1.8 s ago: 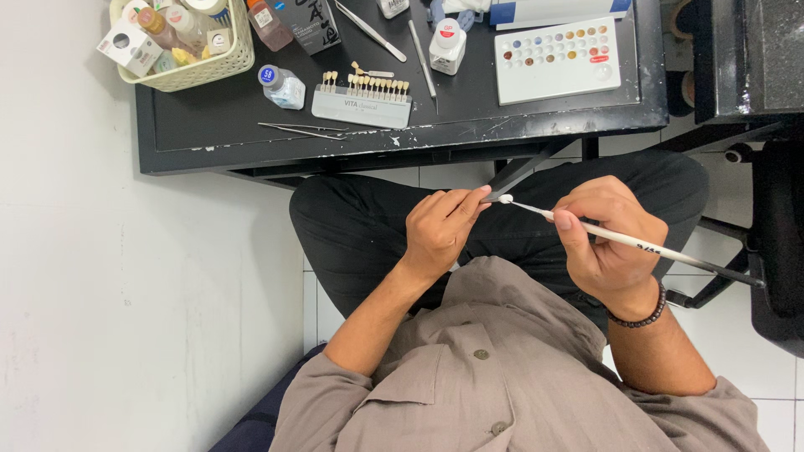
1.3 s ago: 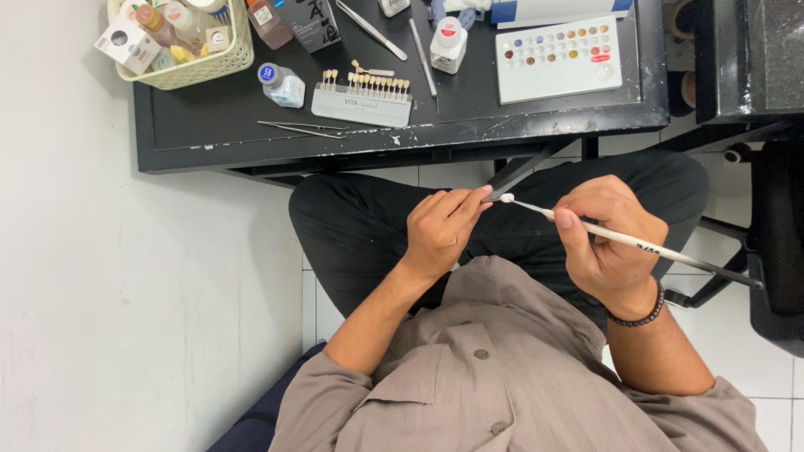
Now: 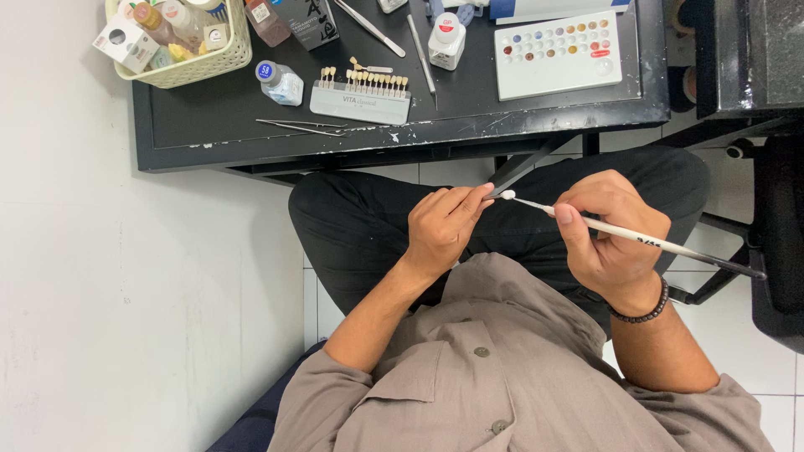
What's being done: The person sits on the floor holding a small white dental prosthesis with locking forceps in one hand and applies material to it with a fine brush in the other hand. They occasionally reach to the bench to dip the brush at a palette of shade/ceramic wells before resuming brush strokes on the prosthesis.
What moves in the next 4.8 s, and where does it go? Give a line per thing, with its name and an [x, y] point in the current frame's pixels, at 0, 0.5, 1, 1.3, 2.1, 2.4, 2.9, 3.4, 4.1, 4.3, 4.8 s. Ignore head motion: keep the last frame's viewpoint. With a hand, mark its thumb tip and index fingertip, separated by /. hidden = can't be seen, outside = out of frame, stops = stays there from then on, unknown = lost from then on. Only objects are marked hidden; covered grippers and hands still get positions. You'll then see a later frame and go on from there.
white fine-tipped brush: [638, 236] [639, 236] [635, 234] [636, 235] [633, 238] [696, 157] [703, 55] [701, 58] [570, 207] stops
steel locking forceps: [489, 198] [488, 198] [488, 199] [489, 198] [489, 199] [484, 196] [465, 213] [467, 213] [470, 218] stops
small white dental crown: [509, 195] [507, 194] [507, 195] [507, 195] [507, 195] [498, 188] [470, 169] [472, 167] stops
left hand: [492, 202]/[491, 186] [490, 202]/[489, 186] [493, 205]/[491, 188] [489, 203]/[488, 187] [491, 204]/[489, 187] [485, 203]/[484, 187] [471, 201]/[471, 177] [475, 202]/[476, 180] [475, 195]/[481, 192] stops
right hand: [557, 198]/[565, 206] [559, 197]/[568, 207] [558, 196]/[567, 205] [557, 195]/[567, 205] [552, 198]/[561, 206] [645, 127]/[643, 140] [672, 32]/[662, 47] [665, 37]/[654, 51] [510, 176]/[521, 176] stops

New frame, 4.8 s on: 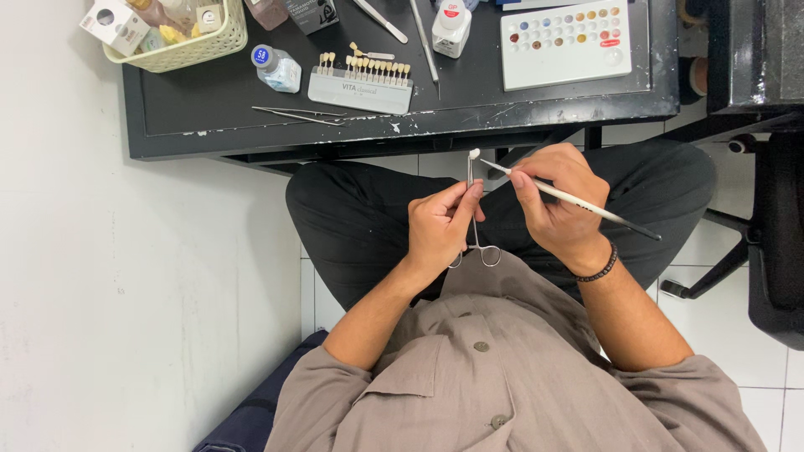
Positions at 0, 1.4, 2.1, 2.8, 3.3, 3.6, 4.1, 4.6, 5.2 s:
white fine-tipped brush: [570, 198] [571, 201] [573, 206] [576, 205] [578, 205] [579, 204] [580, 204] [716, 67] [715, 36]
right hand: [510, 169]/[520, 173] [513, 168]/[523, 168] [515, 168]/[526, 172] [519, 170]/[528, 172] [520, 168]/[530, 172] [519, 168]/[529, 173] [516, 170]/[526, 174] [692, 44]/[673, 57] [683, 13]/[668, 31]

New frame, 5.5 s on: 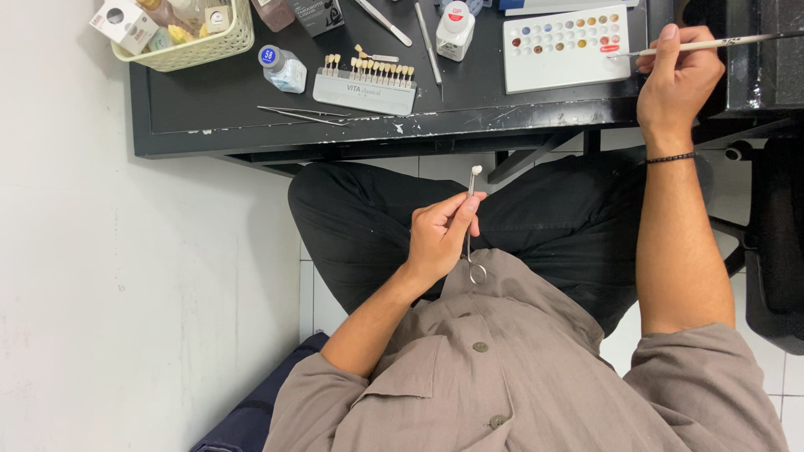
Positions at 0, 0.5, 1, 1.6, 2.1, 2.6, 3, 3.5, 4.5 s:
white fine-tipped brush: [710, 44] [670, 136] [589, 212] [584, 214] [588, 214] [589, 214] [591, 215] [591, 217] [581, 221]
left hand: [474, 202]/[486, 195] [475, 202]/[488, 197] [481, 204]/[494, 200] [481, 204]/[493, 198] [482, 205]/[494, 200] [482, 204]/[495, 198] [482, 204]/[495, 198] [476, 203]/[499, 204] [477, 203]/[500, 206]
right hand: [671, 27]/[658, 40] [606, 113]/[605, 123] [528, 180]/[537, 184] [526, 181]/[535, 185] [527, 180]/[536, 185] [528, 179]/[537, 183] [529, 179]/[537, 185] [531, 180]/[542, 185] [519, 185]/[530, 191]

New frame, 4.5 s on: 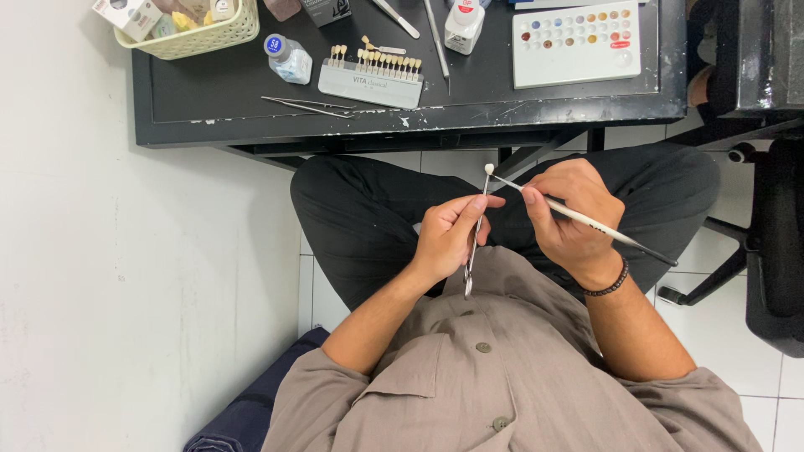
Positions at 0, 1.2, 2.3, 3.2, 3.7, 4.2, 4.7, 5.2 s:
white fine-tipped brush: [584, 220] [591, 219] [598, 218] stops
left hand: [479, 200]/[502, 204] [481, 198]/[504, 203] [477, 200]/[506, 207] [481, 201]/[509, 210] [488, 205]/[512, 214] stops
right hand: [522, 182]/[534, 188] [528, 179]/[539, 185] [540, 177]/[547, 183] [532, 180]/[542, 187] stops

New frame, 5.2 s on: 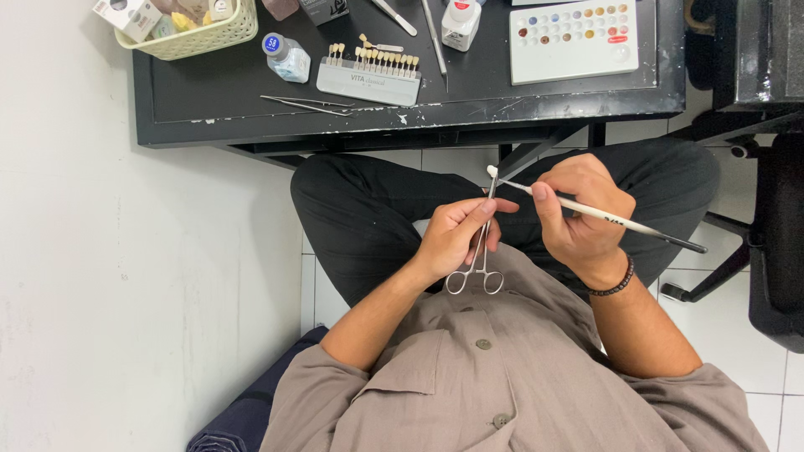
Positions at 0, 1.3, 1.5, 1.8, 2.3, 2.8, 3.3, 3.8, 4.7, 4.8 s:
white fine-tipped brush: [602, 215] [621, 199] [617, 198] [619, 202] [705, 95] [715, 44] [718, 36] [706, 36] [637, 240] [650, 244]
steel locking forceps: [485, 234] [487, 235] [486, 235] [487, 236] [487, 270] [489, 287] [494, 282] [495, 279] [490, 236] [492, 236]
small white dental crown: [491, 171] [494, 175] [494, 175] [494, 178] [491, 214] [494, 231] [504, 226] [503, 222] [493, 194] [493, 214]
left hand: [487, 201]/[515, 210] [489, 203]/[518, 214] [490, 204]/[518, 214] [491, 207]/[518, 215] [489, 243]/[508, 261] [494, 281]/[514, 267] [498, 276]/[518, 261] [499, 273]/[520, 260] [496, 242]/[505, 211] [497, 242]/[506, 221]
right hand: [533, 178]/[545, 186] [553, 170]/[555, 183] [547, 171]/[553, 182] [547, 179]/[553, 189] [661, 75]/[653, 90] [688, 27]/[673, 44] [692, 14]/[676, 37] [676, 17]/[661, 37] [551, 210]/[571, 205] [572, 220]/[581, 215]

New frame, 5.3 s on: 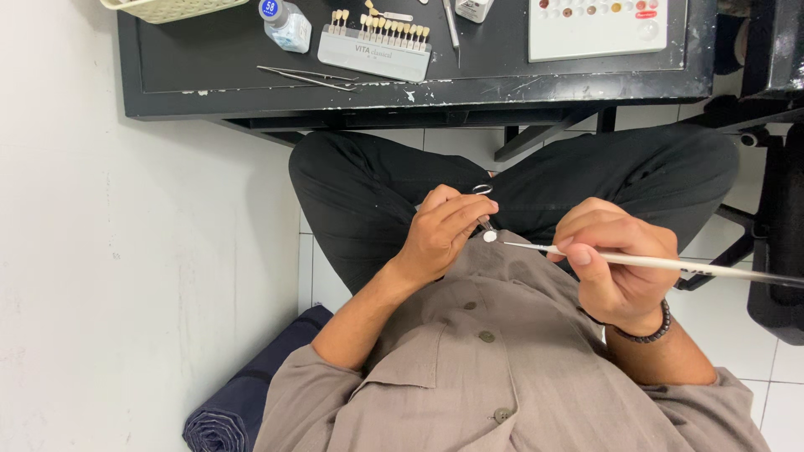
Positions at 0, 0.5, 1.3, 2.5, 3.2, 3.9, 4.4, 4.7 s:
white fine-tipped brush: [656, 262] [645, 278] [652, 275] [651, 281] [642, 282] [656, 276] [653, 272] [610, 239]
steel locking forceps: [484, 216] [484, 215] [485, 215] [485, 216] [486, 216] [487, 215] [485, 218] [493, 240]
small white dental crown: [490, 236] [488, 234] [491, 233] [490, 232] [491, 232] [493, 229] [480, 189] [484, 181]
left hand: [482, 218]/[495, 204] [484, 218]/[495, 205] [487, 218]/[496, 205] [488, 221]/[496, 206] [486, 221]/[496, 205] [488, 220]/[496, 203] [491, 225]/[499, 210] [500, 236]/[514, 223]
right hand: [573, 239]/[572, 240] [545, 244]/[556, 246] [547, 239]/[557, 241] [549, 239]/[558, 246] [544, 244]/[552, 249] [557, 234]/[562, 240] [579, 230]/[581, 231] [546, 206]/[555, 195]

